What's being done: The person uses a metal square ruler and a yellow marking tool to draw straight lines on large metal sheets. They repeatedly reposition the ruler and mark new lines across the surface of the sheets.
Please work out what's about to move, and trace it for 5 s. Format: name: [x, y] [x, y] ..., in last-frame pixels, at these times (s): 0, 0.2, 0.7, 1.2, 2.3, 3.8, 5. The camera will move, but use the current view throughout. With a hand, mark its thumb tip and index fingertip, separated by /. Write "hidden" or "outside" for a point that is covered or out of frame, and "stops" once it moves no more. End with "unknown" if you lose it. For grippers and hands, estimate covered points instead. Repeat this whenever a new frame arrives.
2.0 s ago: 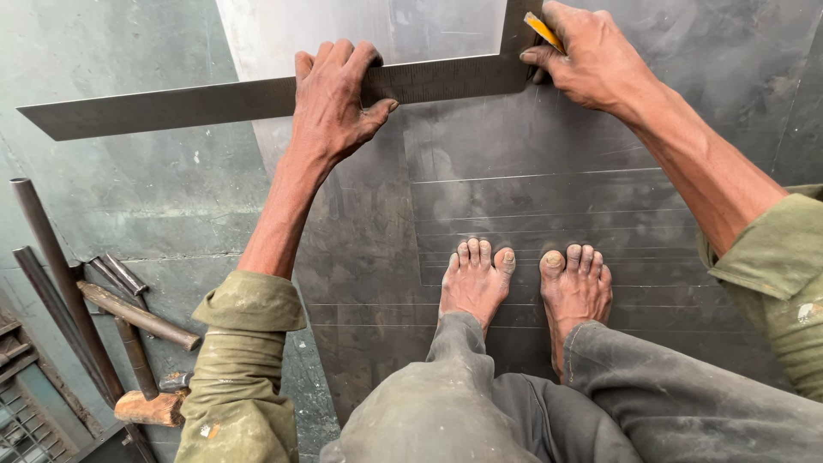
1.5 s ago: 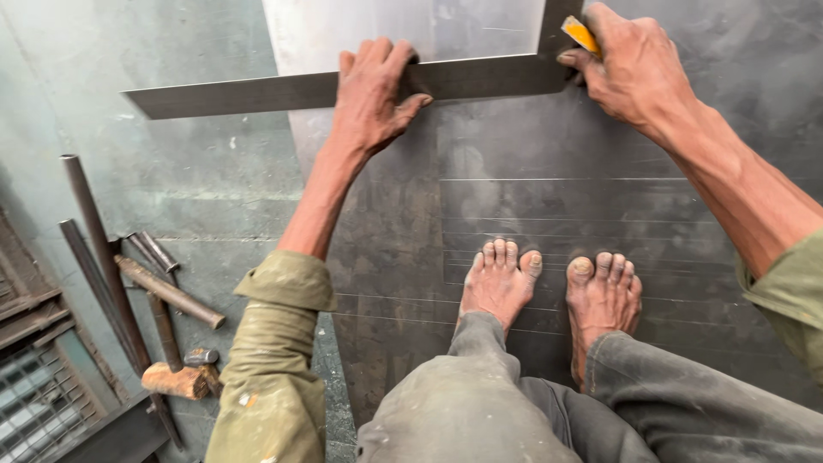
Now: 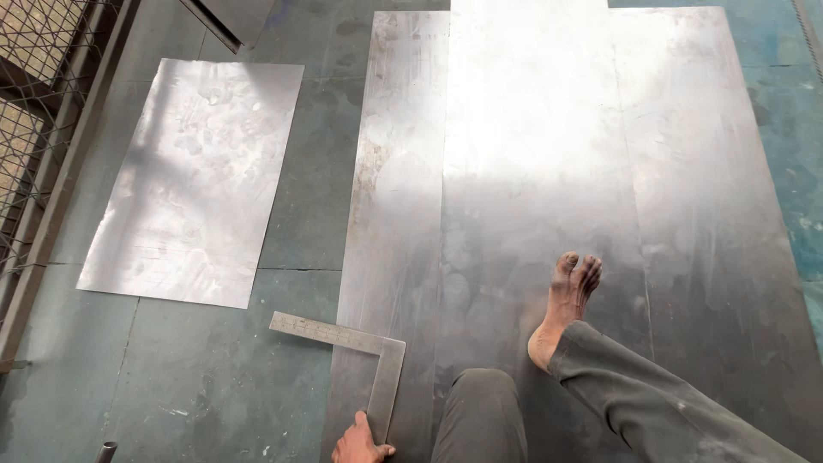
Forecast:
metal L-shaped square ruler: [385, 379] [380, 432] outside hidden [465, 462] outside [398, 344]
yellow marking tool: hidden hidden hidden hidden [569, 439] hidden [495, 326]
left hand: [388, 451]/[358, 420] outside/[367, 449] [428, 334]/[427, 314] outside [321, 386]/[314, 363] [337, 327]/[339, 318] [287, 354]/[279, 324]
right hand: [571, 352]/[603, 329] [555, 354]/[577, 336] [487, 462]/[507, 426] outside/[442, 453] [536, 436]/[541, 425] outside/[346, 458] [493, 351]/[496, 318]

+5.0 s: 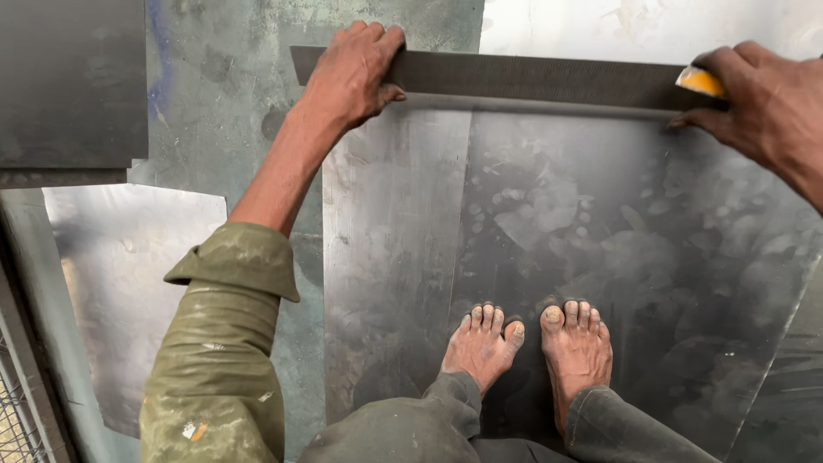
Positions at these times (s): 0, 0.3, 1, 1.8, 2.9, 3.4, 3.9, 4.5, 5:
metal L-shaped square ruler: [553, 80] [555, 42] [553, 30] [541, 41] [545, 46] [557, 47] [556, 47] [556, 46] [571, 44]
yellow marking tool: [701, 82] [694, 35] [437, 127] [488, 204] [519, 142] [504, 81] [474, 171] [497, 81] [514, 101]
left hand: [401, 96]/[394, 48] [376, 65]/[372, 32] [378, 52]/[375, 18] [371, 61]/[370, 36] [364, 59]/[365, 48] [371, 61]/[368, 47] unknown
right hand: [685, 122]/[708, 70] [681, 65]/[684, 28] [456, 137]/[441, 105] [515, 216]/[490, 198] [521, 154]/[517, 139] [494, 89]/[502, 75] [470, 138]/[475, 133] [486, 86]/[495, 77] [505, 121]/[505, 104]

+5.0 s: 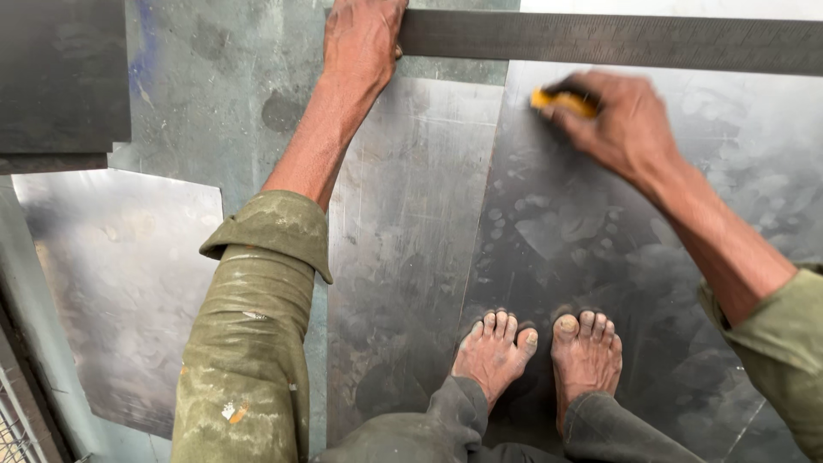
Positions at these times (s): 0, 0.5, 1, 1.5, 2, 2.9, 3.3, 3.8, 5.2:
metal L-shaped square ruler: [637, 40] [636, 38] [644, 27] [640, 34] [664, 48] [484, 17] [461, 15] [445, 13] [446, 18]
yellow marking tool: [562, 102] [570, 78] [586, 71] [571, 76] [611, 48] outside [660, 1] [647, 5] [659, 73]
left hand: [390, 42]/[394, 2] [386, 22]/[392, 3] [388, 26]/[401, 4] [385, 16]/[397, 2] [393, 42]/[400, 7] [436, 36]/outside [419, 39]/outside [415, 35]/outside [417, 36]/outside
right hand: [549, 124]/[549, 104] [557, 81]/[568, 66] [561, 94]/[571, 73] [553, 99]/[565, 83] [806, 98]/outside [640, 36]/[679, 3] [621, 33]/outside [611, 41]/outside [635, 86]/[646, 64]

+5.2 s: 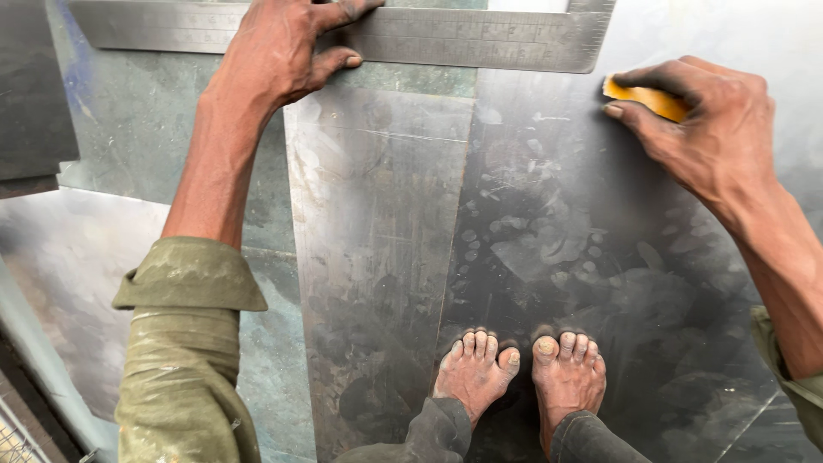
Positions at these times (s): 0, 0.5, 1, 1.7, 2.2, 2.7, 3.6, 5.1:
metal L-shaped square ruler: [392, 36] [391, 36] [386, 36] [383, 38] [343, 33] [403, 34] [550, 12] [527, 54]
yellow marking tool: [646, 99] [626, 94] [624, 120] [580, 148] [594, 222] [779, 76] outside [628, 87]
left hand: [360, 59]/outside [358, 61]/[369, 3] [361, 62]/[373, 1] [355, 60]/[367, 2] [327, 56]/outside [384, 66]/outside [472, 30]/outside [456, 66]/[435, 52]
right hand: [616, 114]/[630, 87] [604, 104]/[620, 84] [593, 150]/[593, 129] [590, 148]/[594, 113] [594, 239]/[592, 208] [743, 92]/[806, 19] [812, 25]/outside [618, 101]/[631, 84]

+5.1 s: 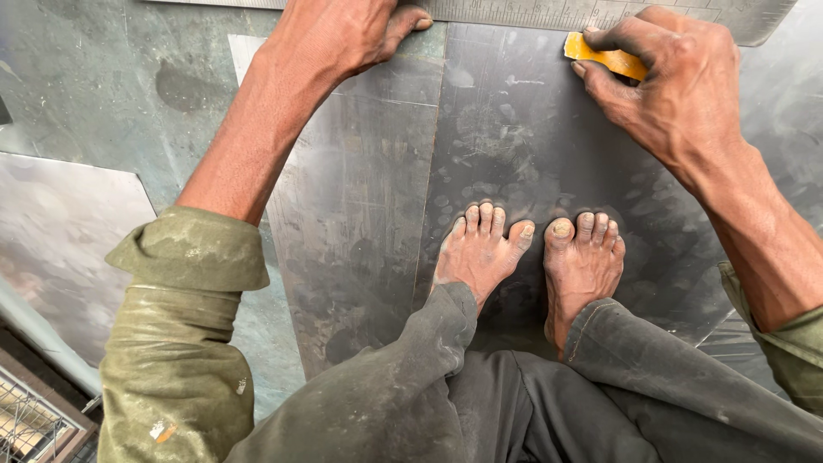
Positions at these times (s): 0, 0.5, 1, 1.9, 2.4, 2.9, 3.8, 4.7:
metal L-shaped square ruler: [502, 8] outside [512, 0] outside outside outside outside outside
yellow marking tool: [606, 57] [599, 109] [593, 60] [647, 66] [640, 68] [568, 180] [611, 153] [635, 65]
left hand: [422, 22]/[398, 3] [428, 27]/outside [430, 24]/outside [430, 22]/outside [432, 22]/outside [433, 17]/outside [439, 21]/outside [433, 25]/outside
right hand: [594, 73]/[609, 54] [572, 115]/[568, 80] [585, 72]/[600, 53] [625, 80]/[636, 45] [618, 84]/[634, 53] [565, 161]/[564, 136] [602, 165]/[595, 135] [625, 67]/[640, 50]

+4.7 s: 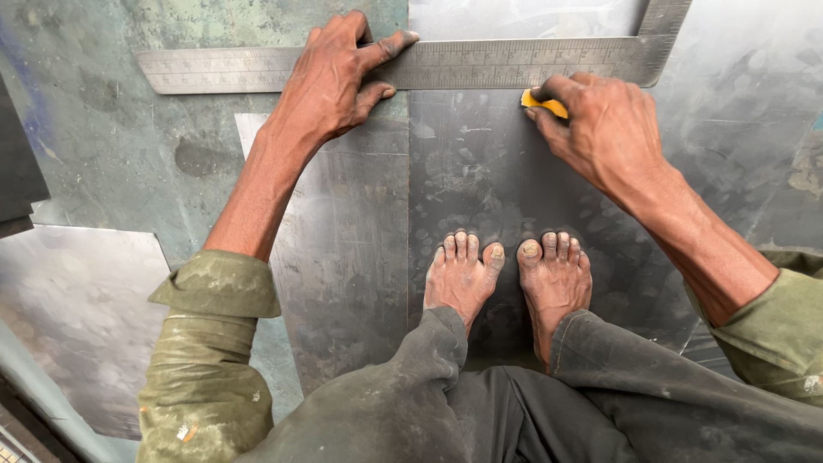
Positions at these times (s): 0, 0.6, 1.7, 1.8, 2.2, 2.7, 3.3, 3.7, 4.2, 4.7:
metal L-shaped square ruler: [444, 64] [446, 56] [455, 59] [458, 61] [454, 65] [449, 60] [457, 60] [457, 62] [462, 62] [467, 61]
yellow marking tool: [545, 104] [551, 102] [573, 104] [570, 102] [580, 110] [540, 216] [595, 105] [573, 170] [593, 100] [617, 113]
right hand: [537, 107]/[548, 93] [542, 114]/[546, 94] [559, 112]/[569, 91] [559, 108]/[571, 93] [561, 128]/[565, 105] [541, 205]/[544, 185] [581, 116]/[586, 92] [562, 173]/[552, 157] [583, 109]/[590, 93] [607, 123]/[615, 99]

